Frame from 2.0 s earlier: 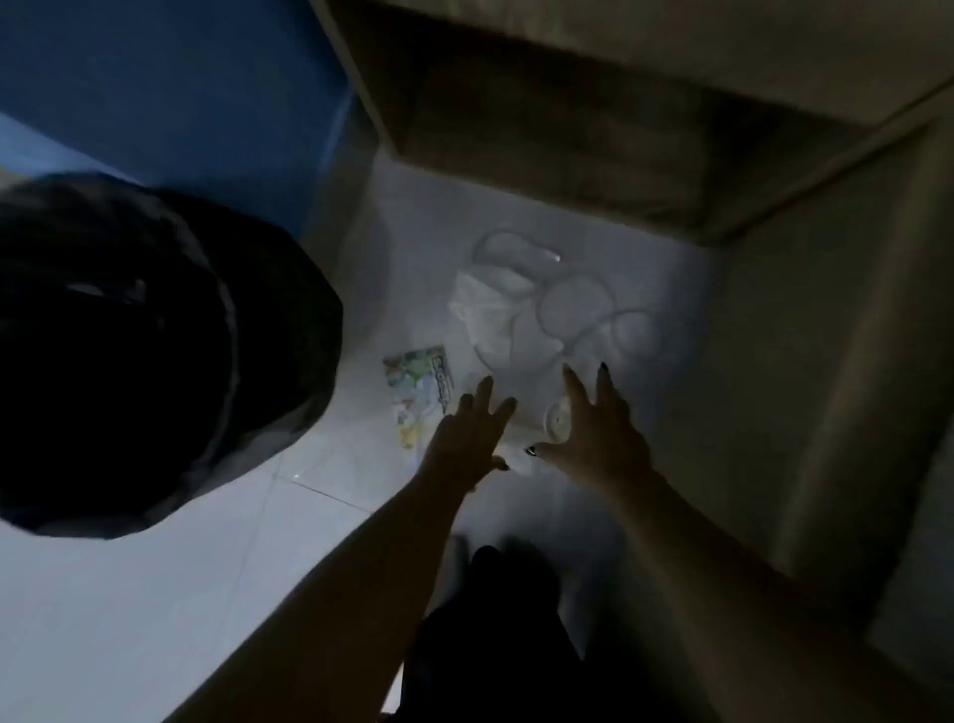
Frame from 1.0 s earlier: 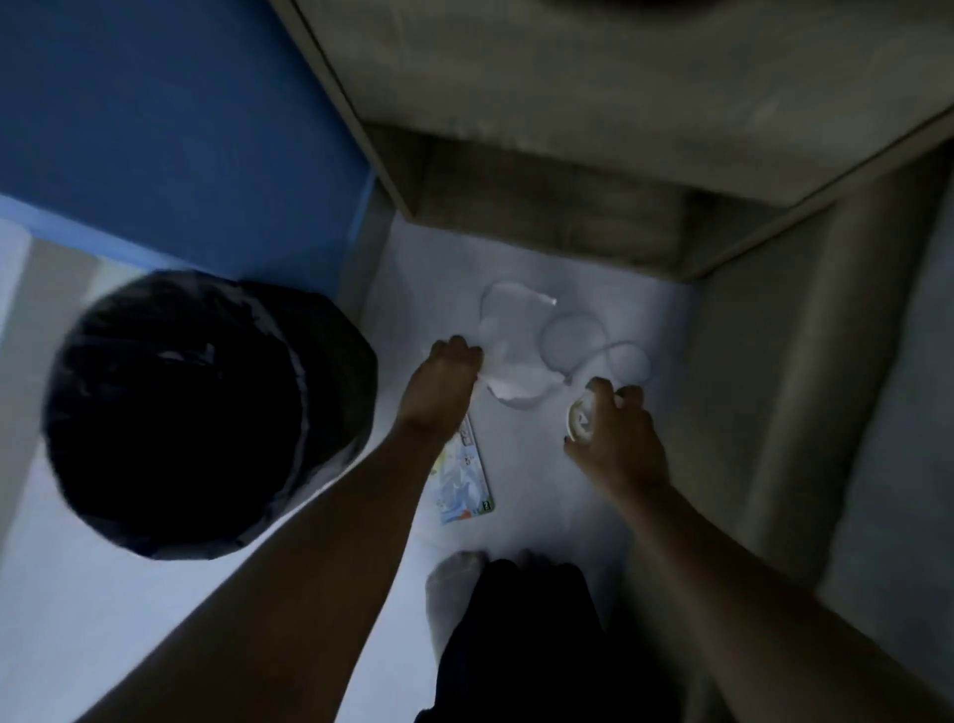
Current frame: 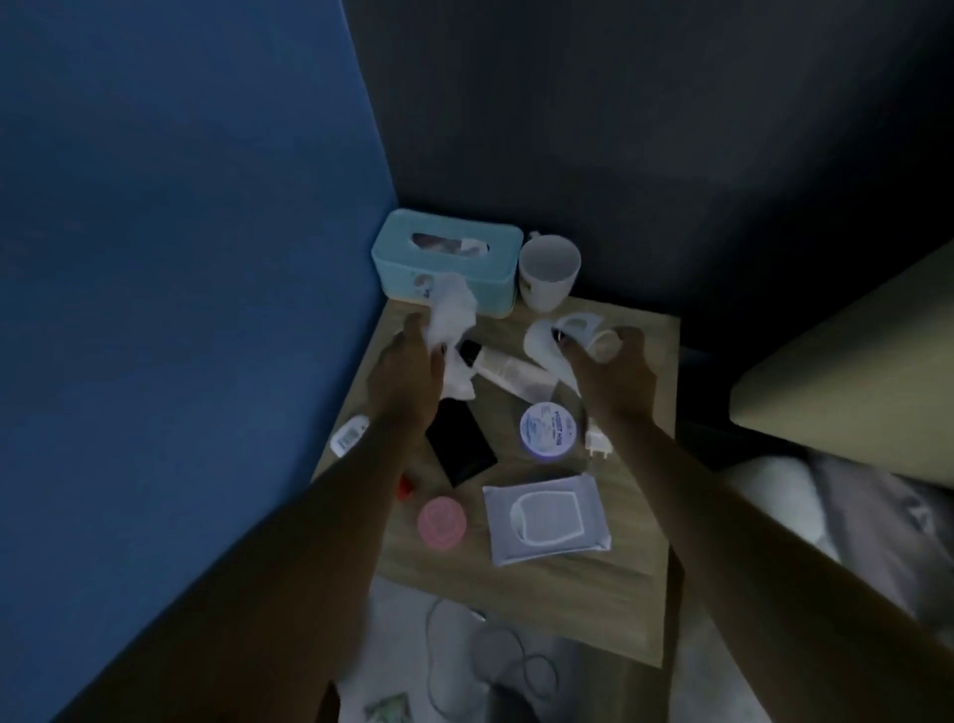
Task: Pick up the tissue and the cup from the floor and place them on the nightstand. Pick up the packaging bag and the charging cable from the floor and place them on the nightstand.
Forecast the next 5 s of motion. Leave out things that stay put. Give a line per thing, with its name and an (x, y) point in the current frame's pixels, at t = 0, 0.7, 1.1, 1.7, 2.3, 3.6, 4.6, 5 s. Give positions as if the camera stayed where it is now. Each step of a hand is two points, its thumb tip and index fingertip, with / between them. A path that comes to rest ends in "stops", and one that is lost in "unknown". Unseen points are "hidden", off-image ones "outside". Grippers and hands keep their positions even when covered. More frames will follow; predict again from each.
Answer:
white paper cup: (574, 341) (560, 349) stops
colorful scissors packaging bag: (389, 711) (389, 711) (389, 711) (389, 711) outside (409, 462) (440, 467) (424, 466)
white charging cable: (492, 659) (492, 659) (492, 659) (492, 659) (483, 691) (584, 359) (495, 460) (515, 473)
left hand: (440, 345)/(421, 323) (455, 383)/(412, 343) (418, 636)/(372, 569) outside outside (403, 443)/(355, 423) (405, 444)/(346, 434) (368, 403)/(289, 358)
right hand: (563, 336)/(606, 331) (541, 371)/(602, 326) (469, 622)/(498, 567) outside/(479, 688) outside/(478, 716) (593, 387)/(600, 363) (482, 488)/(508, 402) (482, 420)/(510, 335)

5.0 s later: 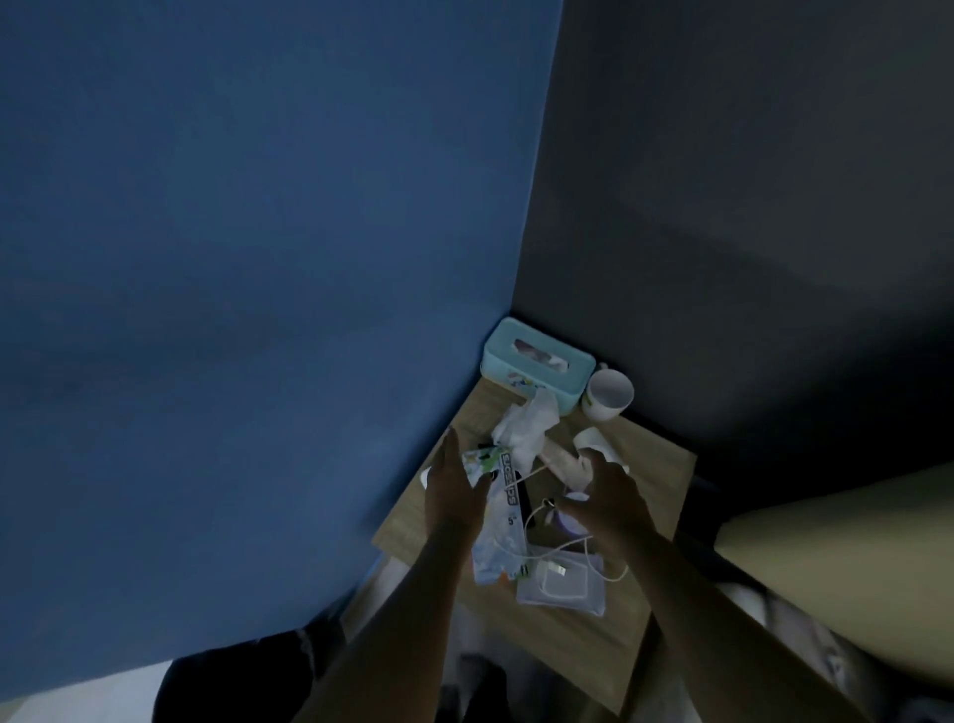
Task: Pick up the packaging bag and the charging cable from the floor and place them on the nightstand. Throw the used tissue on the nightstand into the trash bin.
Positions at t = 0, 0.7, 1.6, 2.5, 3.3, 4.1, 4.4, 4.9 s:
crumpled white tissue: (526, 426) (526, 426) (526, 426) (540, 409) (460, 442) outside (191, 700) (263, 691)
white paper cup: (598, 449) (598, 449) (598, 449) (592, 445) (529, 459) outside (230, 684) hidden
left hand: (491, 471)/(448, 428) (479, 469)/(477, 443) (609, 623)/(586, 593) (553, 434)/(522, 395) (452, 477)/(450, 454) outside outside (245, 701)/(201, 717)
right hand: (553, 501)/(581, 450) (558, 453)/(566, 458) (653, 563)/(651, 531) (579, 461)/(599, 424) (523, 481)/(528, 439) outside (231, 710)/(231, 668) (260, 686)/(253, 646)

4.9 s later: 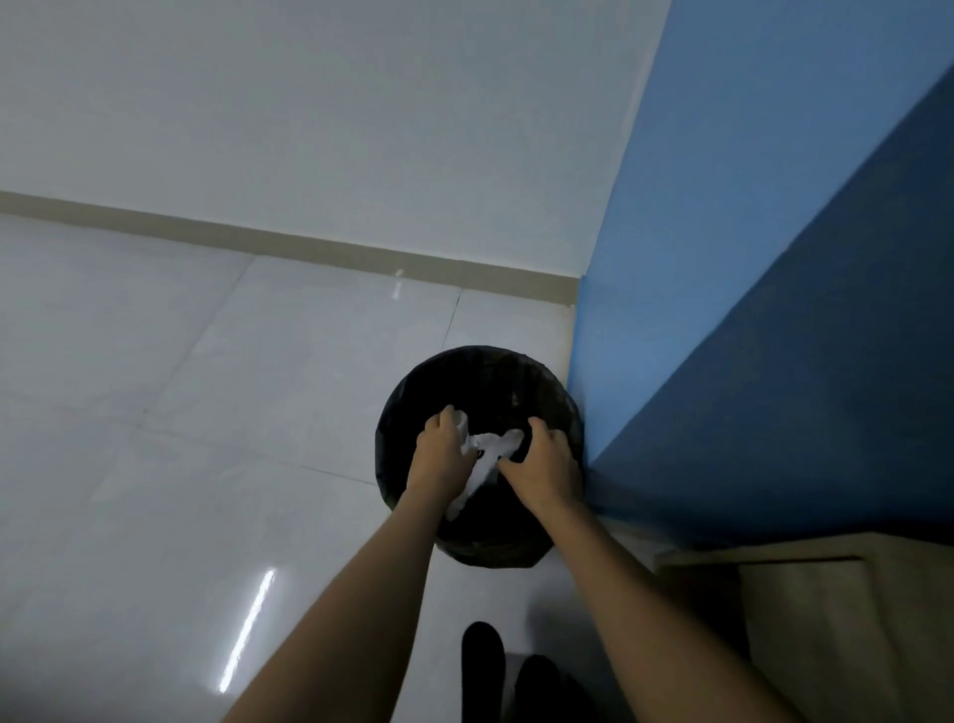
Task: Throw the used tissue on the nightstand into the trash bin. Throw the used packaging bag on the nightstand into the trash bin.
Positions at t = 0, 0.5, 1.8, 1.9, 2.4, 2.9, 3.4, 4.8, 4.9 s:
crumpled white tissue: (480, 459) (459, 469) stops
colorful scissors packaging bag: outside outside outside outside outside outside (815, 595) (487, 460) (487, 462)
left hand: (479, 445)/(447, 405) (565, 507)/(523, 437) outside/(920, 530) outside/(921, 531) outside/(922, 530) outside/(918, 535) (503, 515)/(502, 489) (387, 439)/(382, 427) (387, 440)/(375, 424)
right hand: (501, 454)/(529, 419) (575, 549)/(597, 521) outside outside outside outside outside (504, 454)/(518, 439) (505, 460)/(517, 449)

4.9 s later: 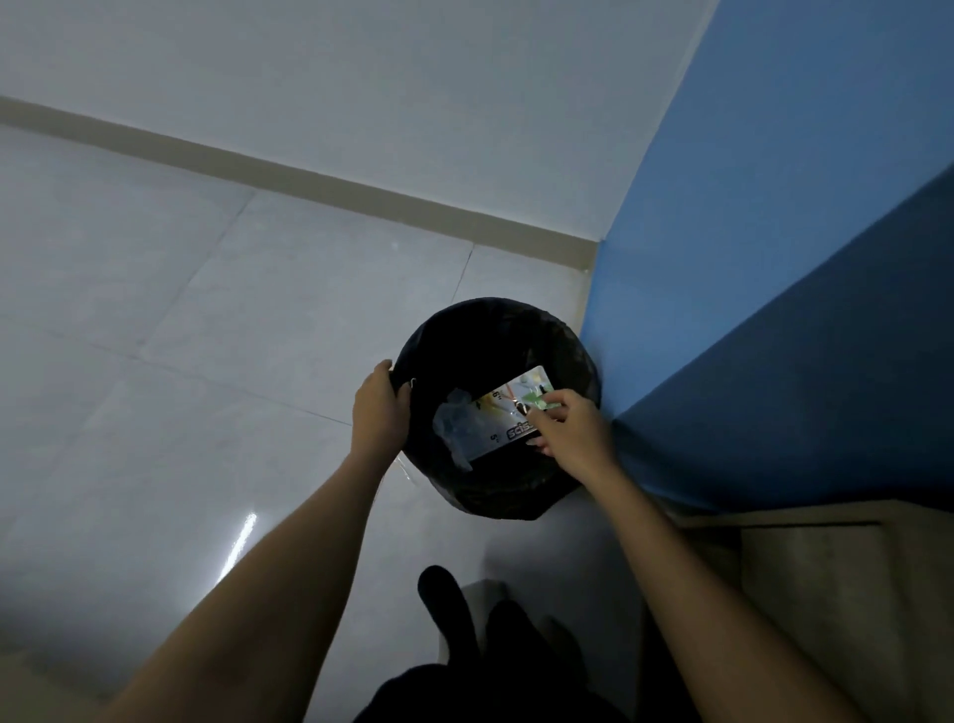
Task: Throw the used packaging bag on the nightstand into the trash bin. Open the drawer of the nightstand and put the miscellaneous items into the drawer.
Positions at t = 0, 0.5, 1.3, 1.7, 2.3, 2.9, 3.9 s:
wooden nightstand drawer: (817, 604) (817, 604) (817, 604) (817, 604) outside outside outside
left hand: (404, 383)/(391, 367) (431, 438)/(410, 415) outside outside outside/(880, 718) outside/(828, 704) (653, 719)/(637, 578)
right hand: (526, 411)/(537, 402) (612, 539)/(622, 543) outside outside outside outside outside

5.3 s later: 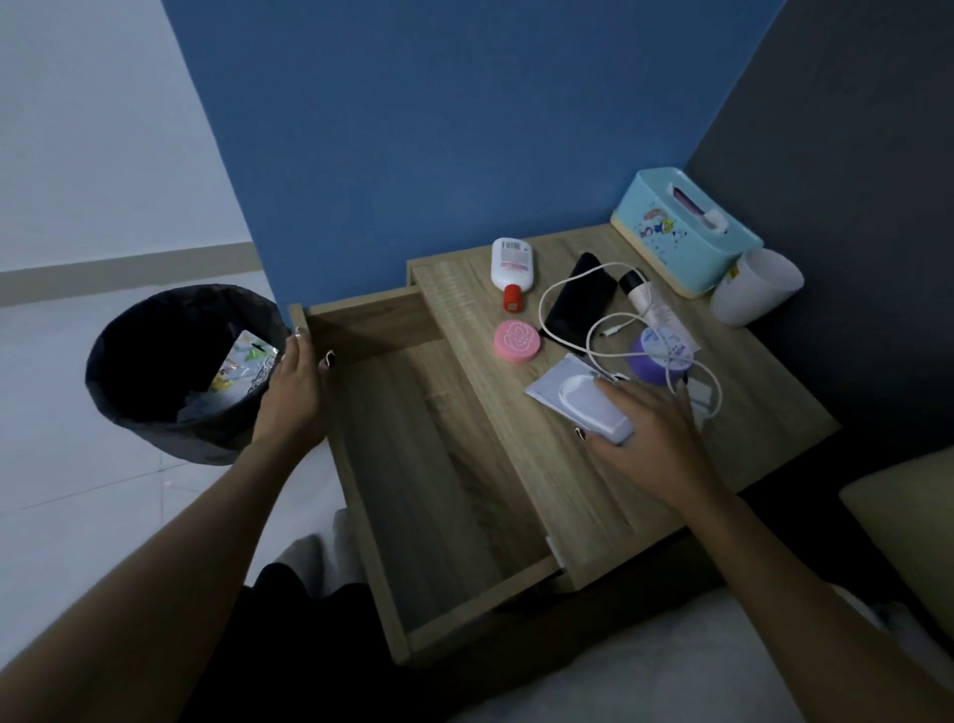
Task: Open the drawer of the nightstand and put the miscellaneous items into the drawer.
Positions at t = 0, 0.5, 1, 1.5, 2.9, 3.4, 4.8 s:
white charging cable: (626, 335) (626, 335) (626, 335) (626, 335) (626, 335) (626, 335) (596, 327)
lavender wet wipes pack: (584, 400) (375, 366) (364, 384) (354, 390) (363, 393) stops
small round pink tin: (516, 340) (516, 340) (516, 340) (516, 340) (387, 343) (405, 368) hidden
left hand: (325, 364)/(303, 326) (309, 370)/(293, 325) (312, 363)/(295, 323) (317, 363)/(296, 324) (318, 366)/(299, 327) (321, 361)/(297, 322) (461, 359)/(431, 306)
right hand: (589, 430)/(598, 381) (366, 387)/(388, 345) (352, 406)/(366, 379) (354, 381)/(369, 340) (371, 357)/(382, 311) (402, 369)/(405, 355) (629, 307)/(627, 288)

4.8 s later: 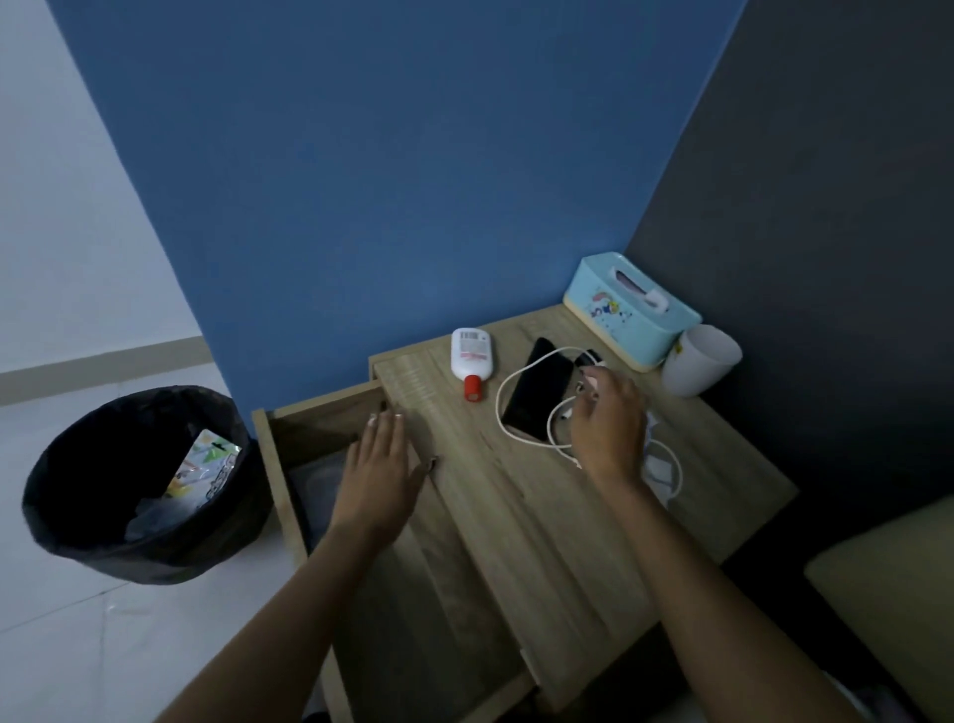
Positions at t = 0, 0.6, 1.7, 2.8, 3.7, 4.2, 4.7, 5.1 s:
white charging cable: (558, 414) (562, 438) stops
round purple jar: hidden (612, 421) (611, 424) (366, 458) (383, 495) (379, 501) hidden hidden
left hand: (428, 457)/(397, 405) (487, 464)/(447, 416) (489, 465)/(449, 419) (288, 470)/(272, 428) (282, 474)/(263, 436) (286, 479)/(268, 431) (453, 428)/(422, 379) (458, 433)/(423, 390)
right hand: (586, 393)/(582, 374) (591, 433)/(608, 412) (596, 431)/(611, 394) (350, 475)/(375, 424) (375, 510)/(396, 474) (382, 436)/(389, 418) (510, 381)/(551, 368) (511, 397)/(570, 376)

